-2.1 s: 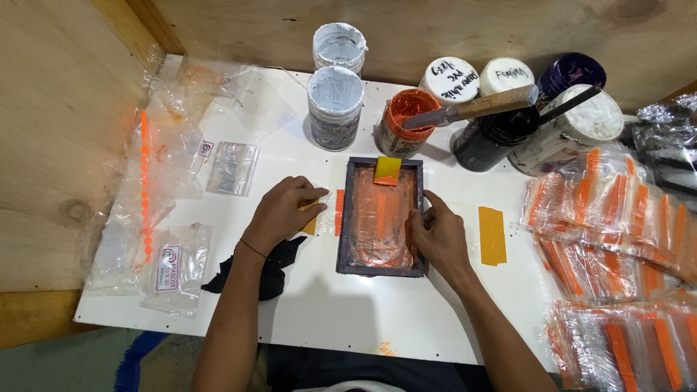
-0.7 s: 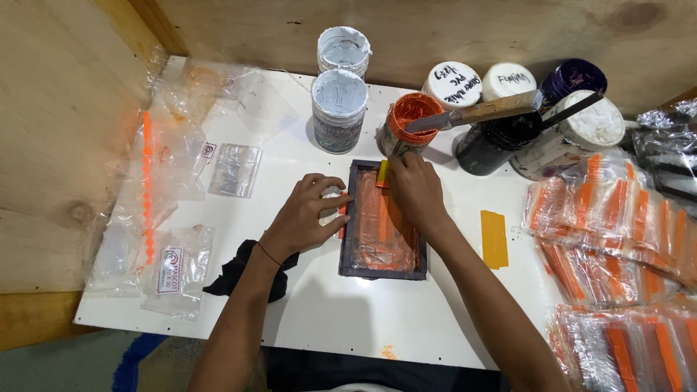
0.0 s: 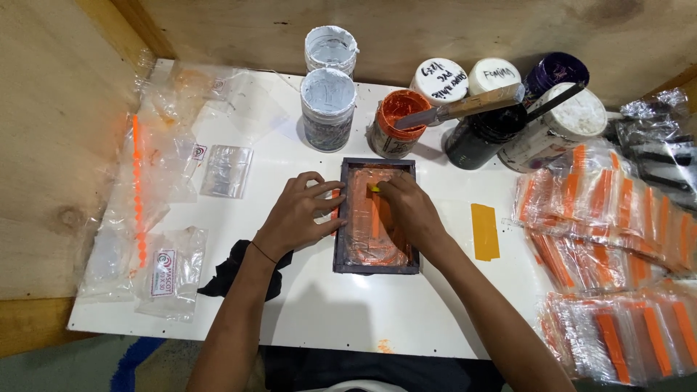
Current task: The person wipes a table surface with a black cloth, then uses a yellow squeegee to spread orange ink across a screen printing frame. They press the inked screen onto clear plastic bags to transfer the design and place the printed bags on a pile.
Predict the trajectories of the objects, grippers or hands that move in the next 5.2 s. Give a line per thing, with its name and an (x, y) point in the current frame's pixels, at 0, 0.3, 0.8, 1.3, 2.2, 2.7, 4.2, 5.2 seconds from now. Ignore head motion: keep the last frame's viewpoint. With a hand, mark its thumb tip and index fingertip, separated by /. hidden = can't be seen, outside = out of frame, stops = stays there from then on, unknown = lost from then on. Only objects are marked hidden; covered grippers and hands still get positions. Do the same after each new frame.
yellow squeegee: (375, 187) (375, 196) (374, 225) (376, 250) (377, 172) (374, 207) (383, 171) (383, 171)
left hand: (345, 222)/(344, 202) (345, 221)/(343, 202) (346, 222)/(345, 202) (346, 222)/(345, 202) (343, 221)/(342, 201) (344, 221)/(343, 201) (317, 195)/(320, 185) (319, 204)/(322, 192)
right hand: (377, 193)/(376, 192) (376, 204)/(375, 201) (379, 236)/(373, 229) (386, 261)/(374, 257) (387, 181)/(377, 175) (380, 211)/(372, 208) (408, 195)/(417, 176) (409, 197)/(416, 178)

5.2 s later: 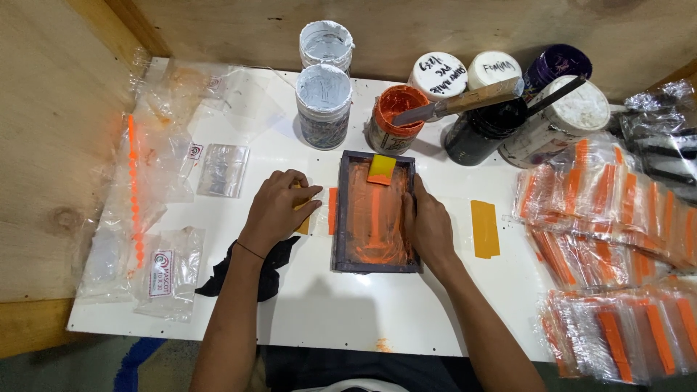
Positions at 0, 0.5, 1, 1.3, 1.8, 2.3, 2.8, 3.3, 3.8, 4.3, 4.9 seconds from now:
dark screen printing frame with orange ink: (377, 211) (378, 211) (378, 210) (378, 210) (414, 216) (427, 212) (416, 218) stops
left hand: (317, 204)/(319, 191) (316, 203)/(320, 190) (316, 203)/(320, 190) (317, 203)/(320, 190) (315, 200)/(319, 189) (312, 204)/(315, 191) (310, 206)/(313, 189) (310, 206)/(312, 189) (309, 206)/(312, 188) (310, 207)/(312, 189) (339, 202)/(343, 199)
right hand: (407, 196)/(415, 176) (408, 195)/(415, 176) (409, 195)/(416, 175) (408, 195)/(416, 175) (444, 198)/(449, 176) (462, 198)/(470, 178) (447, 201)/(454, 181) (448, 202)/(455, 182) (447, 200)/(454, 182) (446, 199)/(455, 183) (434, 176)/(438, 157)

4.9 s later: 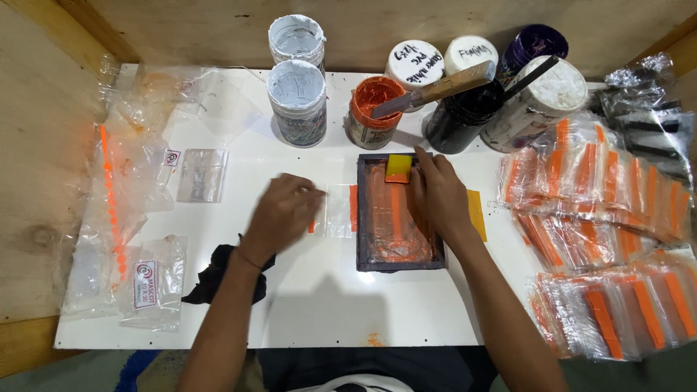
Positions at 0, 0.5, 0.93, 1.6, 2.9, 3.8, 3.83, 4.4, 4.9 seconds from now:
yellow squeegee: (399, 168) (393, 169) (395, 186) (394, 217) (394, 195) (400, 179) (400, 180) (390, 247) (393, 182)
left hand: (319, 201)/(323, 198) (392, 274)/(393, 270) stops
right hand: (414, 169)/(417, 149) (400, 171)/(403, 158) (400, 191)/(395, 187) (403, 232)/(395, 222) (402, 204)/(395, 197) (410, 181)/(403, 175) (410, 183)/(402, 177) (398, 255)/(391, 249) (401, 184)/(395, 180)

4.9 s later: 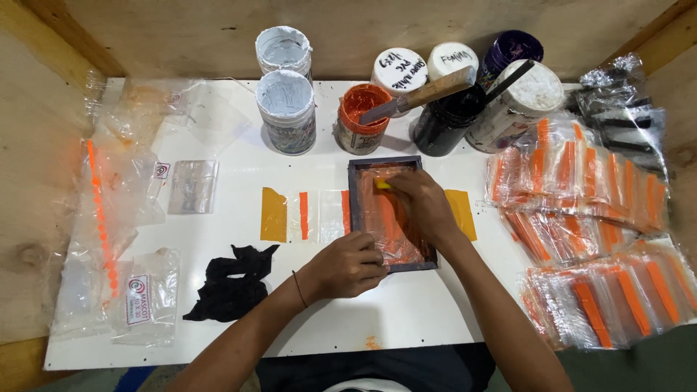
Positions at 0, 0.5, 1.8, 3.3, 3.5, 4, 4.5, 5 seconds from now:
yellow squeegee: (383, 185) (389, 239) (392, 168) stops
left hand: (388, 273)/(386, 274) (390, 271)/(389, 273) (364, 234)/(361, 234) (287, 201)/(288, 193) stops
right hand: (391, 187)/(386, 183) (402, 250)/(393, 243) (417, 182)/(425, 164) (419, 187)/(422, 168) stops

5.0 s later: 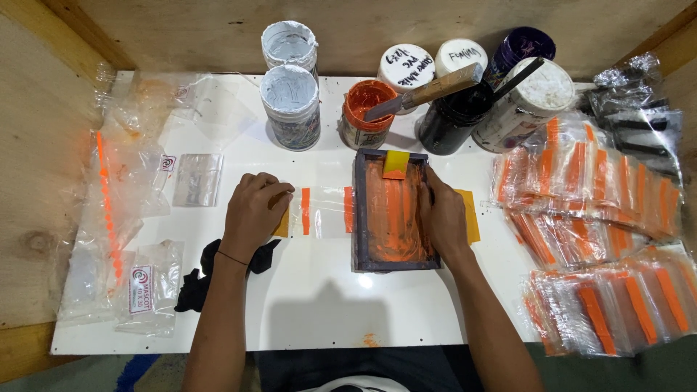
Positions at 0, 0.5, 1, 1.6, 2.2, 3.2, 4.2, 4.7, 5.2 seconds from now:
dark screen printing frame with orange ink: (395, 210) (396, 210) (438, 200) (428, 213) stops
yellow squeegee: (395, 164) (395, 164) (395, 164) (395, 164) (395, 164) (424, 172) (426, 225) (428, 249) (430, 174)
left hand: (288, 196)/(290, 190) (288, 196)/(290, 189) (283, 195)/(285, 190) (283, 193)/(283, 187) (283, 193)/(284, 186) (407, 276)/(418, 274) (412, 275)/(420, 274) (412, 274)/(421, 274) (406, 276)/(419, 274)
right hand: (422, 185)/(425, 166) (422, 184)/(425, 166) (468, 181)/(470, 160) (459, 187)/(463, 170) (458, 185)/(462, 169) (432, 171)/(426, 165) (434, 236)/(424, 229) (440, 257)/(430, 251) (440, 177)/(435, 177)

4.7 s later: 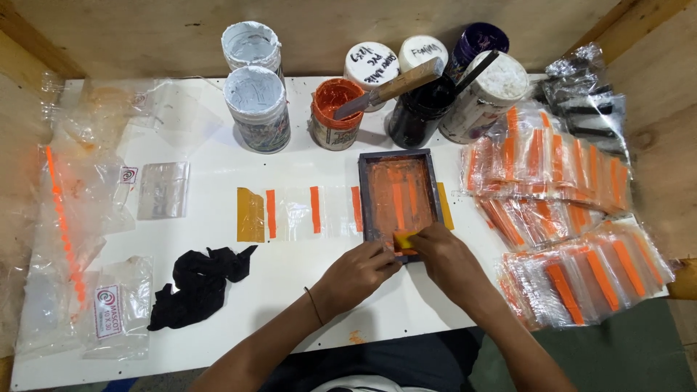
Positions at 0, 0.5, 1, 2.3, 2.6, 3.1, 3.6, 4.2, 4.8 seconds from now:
yellow squeegee: (405, 241) (402, 167) (407, 207) (391, 194) (394, 226) (406, 212) (397, 160) stops
left hand: (391, 267)/(400, 266) (386, 270)/(398, 266) (389, 268)/(398, 267) (388, 270)/(395, 268) (389, 269)/(397, 267) (392, 269)/(395, 269) (394, 262)/(399, 262) (365, 225)/(360, 230) (253, 191)/(254, 187)
right hand: (417, 248)/(407, 243) (411, 170)/(406, 170) (418, 215)/(411, 211) (404, 198)/(393, 195) (410, 231)/(397, 226) (417, 224)/(404, 211) (417, 165)/(403, 143) (430, 173)/(435, 160) (429, 176)/(433, 163)

